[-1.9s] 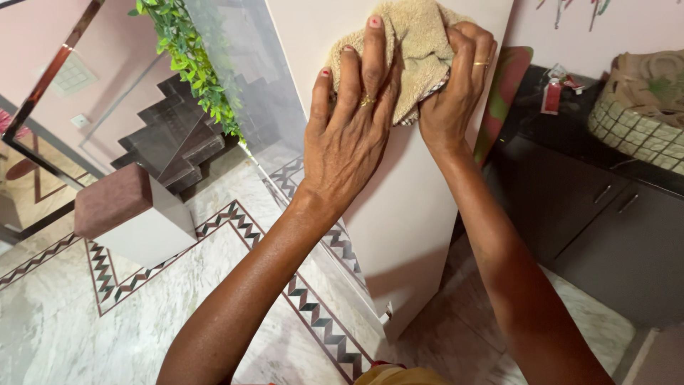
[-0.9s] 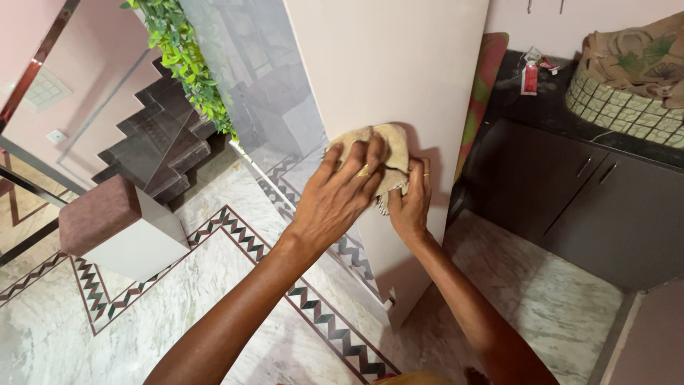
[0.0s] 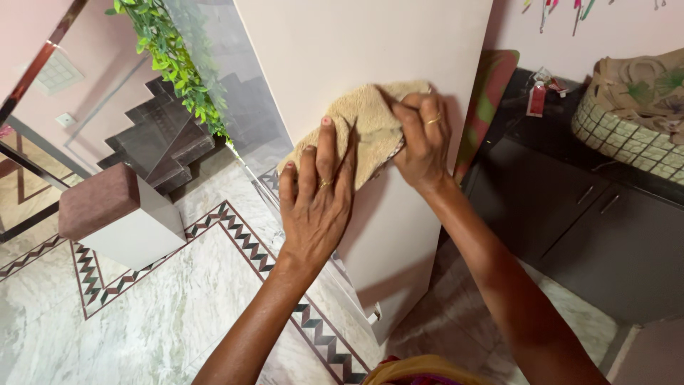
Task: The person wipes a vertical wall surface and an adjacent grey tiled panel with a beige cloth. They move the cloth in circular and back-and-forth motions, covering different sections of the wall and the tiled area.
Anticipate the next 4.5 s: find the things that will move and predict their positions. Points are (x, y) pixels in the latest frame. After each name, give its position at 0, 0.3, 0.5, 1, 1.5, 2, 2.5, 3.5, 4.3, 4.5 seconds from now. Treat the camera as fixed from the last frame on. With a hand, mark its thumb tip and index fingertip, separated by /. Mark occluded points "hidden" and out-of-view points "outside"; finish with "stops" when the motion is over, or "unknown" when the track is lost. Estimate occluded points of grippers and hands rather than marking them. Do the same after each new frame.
beige cleaning cloth: (361, 130) (383, 93) (402, 77) (414, 135) (377, 133) (376, 74) (417, 53) (436, 113) (406, 199) (391, 214)
left hand: (336, 165)/(345, 130) (361, 126)/(369, 83) (389, 105)/(394, 66) (399, 161)/(409, 130) (363, 167)/(364, 142) (358, 130)/(360, 102) (404, 96)/(408, 59) (436, 150)/(451, 110) (397, 225)/(408, 205) (383, 244)/(395, 222)
right hand: (375, 118)/(394, 105) (427, 82)/(421, 71) (441, 97)/(442, 71) (431, 147)/(439, 134) (391, 123)/(406, 114) (399, 56)/(404, 47) (464, 42)/(458, 27) (458, 143)/(465, 124) (413, 217)/(424, 200) (406, 231)/(413, 213)

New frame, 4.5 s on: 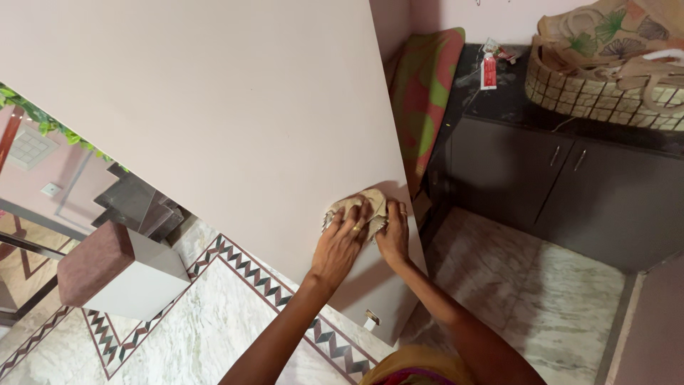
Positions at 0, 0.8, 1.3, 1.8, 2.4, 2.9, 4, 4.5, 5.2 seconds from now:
beige cleaning cloth: (361, 210) (349, 181) (378, 165) (369, 207) (342, 246) (317, 265) (352, 247) (362, 272) (327, 272)
left hand: (356, 242)/(364, 217) (336, 232)/(341, 211) (367, 203)/(376, 177) (356, 244)/(369, 221) (328, 282)/(339, 261) (302, 298)/(311, 281) (336, 282)/(344, 261) (345, 308)/(350, 288) (316, 306)/(324, 287)
right hand: (381, 223)/(384, 203) (353, 174)/(362, 161) (387, 160)/(399, 147) (378, 205)/(389, 192) (351, 252)/(358, 234) (321, 265)/(328, 245) (356, 247)/(369, 231) (364, 277)/(378, 259) (325, 272)/(338, 253)

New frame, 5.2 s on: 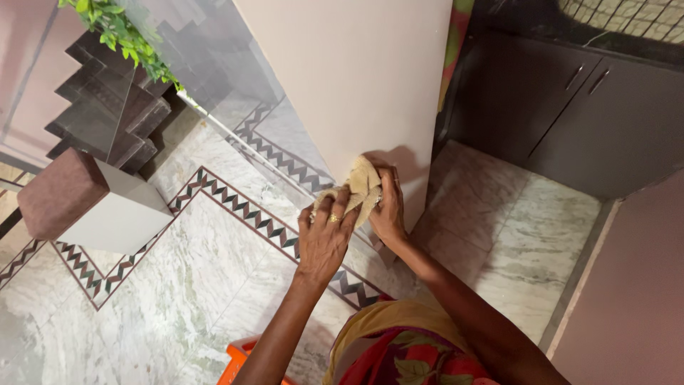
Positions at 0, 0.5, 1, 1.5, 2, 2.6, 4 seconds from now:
beige cleaning cloth: (357, 188) (362, 139) (381, 116) (393, 133) (383, 158) (405, 77) (428, 159)
left hand: (347, 222)/(354, 204) (353, 178)/(359, 150) (377, 162)/(380, 137) (390, 171)/(397, 140) (374, 197)/(383, 174) (390, 117)/(396, 85) (410, 173)/(416, 159)
right hand: (356, 188)/(369, 169) (361, 134)/(377, 114) (389, 104)/(396, 86) (401, 127)/(417, 109) (388, 155)/(401, 138) (405, 65)/(422, 43) (438, 151)/(434, 139)

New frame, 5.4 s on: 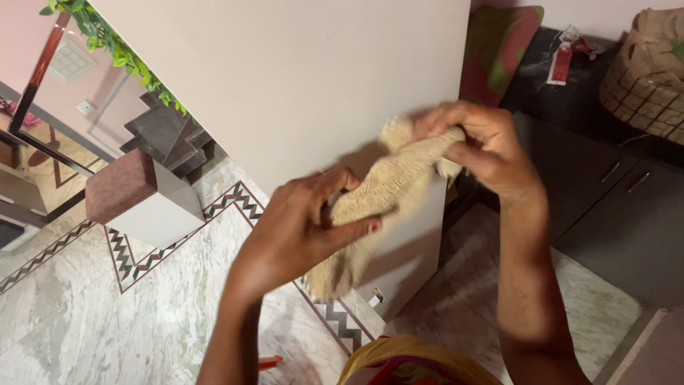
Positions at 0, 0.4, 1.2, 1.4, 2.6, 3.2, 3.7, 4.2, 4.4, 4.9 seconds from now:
beige cleaning cloth: (376, 203) (370, 199) (352, 154) (353, 156) (429, 181) (435, 219) (434, 198) (371, 216) (370, 213) (355, 218)
left hand: (378, 227)/(357, 196) (295, 207)/(296, 179) (318, 200)/(323, 182) (306, 209)/(318, 184) (348, 228)/(335, 218) (359, 257)/(367, 241) (339, 262)/(352, 246) (263, 224)/(248, 188) (224, 198)/(206, 166) (194, 184)/(206, 162)
right hand: (436, 143)/(425, 135) (438, 131)/(429, 116) (392, 140)/(395, 120) (414, 130)/(411, 111) (519, 109)/(516, 102) (487, 162)/(476, 150) (531, 153)/(486, 139) (507, 171)/(509, 155) (551, 163)/(553, 139) (520, 165)/(522, 147)

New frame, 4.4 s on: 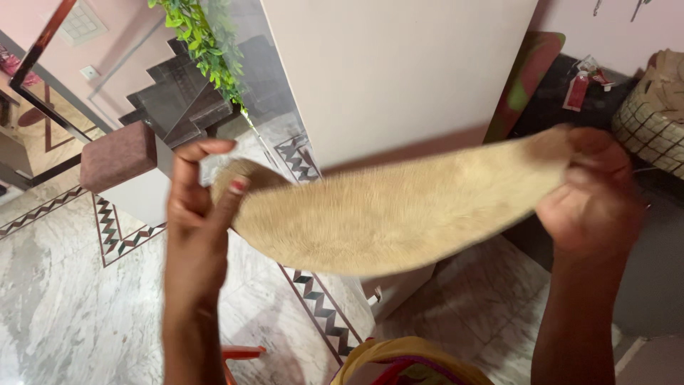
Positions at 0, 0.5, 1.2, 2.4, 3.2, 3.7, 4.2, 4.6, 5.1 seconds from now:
beige cleaning cloth: (391, 210) (376, 213) (370, 178) (365, 56) (360, 65) (360, 59) (387, 37) (386, 55) (378, 52)
left hand: (248, 181)/(232, 147) (223, 162)/(238, 141) (220, 139)/(221, 105) (216, 15)/outside (324, 85)/(291, 66) (339, 94)/(327, 60) (350, 43)/outside (346, 96)/(350, 61) (343, 86)/(348, 39)
right hand: (573, 176)/(577, 152) (539, 176)/(543, 159) (546, 148)/(547, 118) unknown

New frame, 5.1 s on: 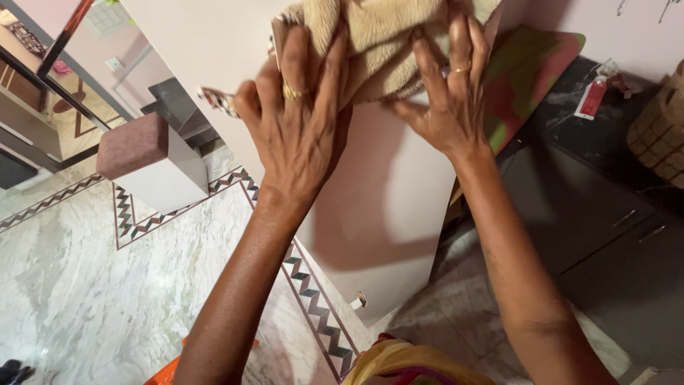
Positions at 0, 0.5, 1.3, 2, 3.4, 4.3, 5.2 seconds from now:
beige cleaning cloth: (372, 49) (377, 43) (410, 80) (410, 154) (456, 104) (404, 178) (430, 112)
left hand: (332, 85)/(332, 35) (333, 58)/(341, 2) (390, 106)/(416, 73) (390, 183)/(415, 158) (455, 127)/(469, 98) (399, 206)/(416, 188) (403, 127)/(428, 102)
right hand: (390, 102)/(417, 39) (434, 39)/(424, 3) (444, 108)/(448, 77) (420, 195)/(432, 165) (437, 165)/(460, 139) (390, 222)/(413, 202) (439, 161)/(444, 125)

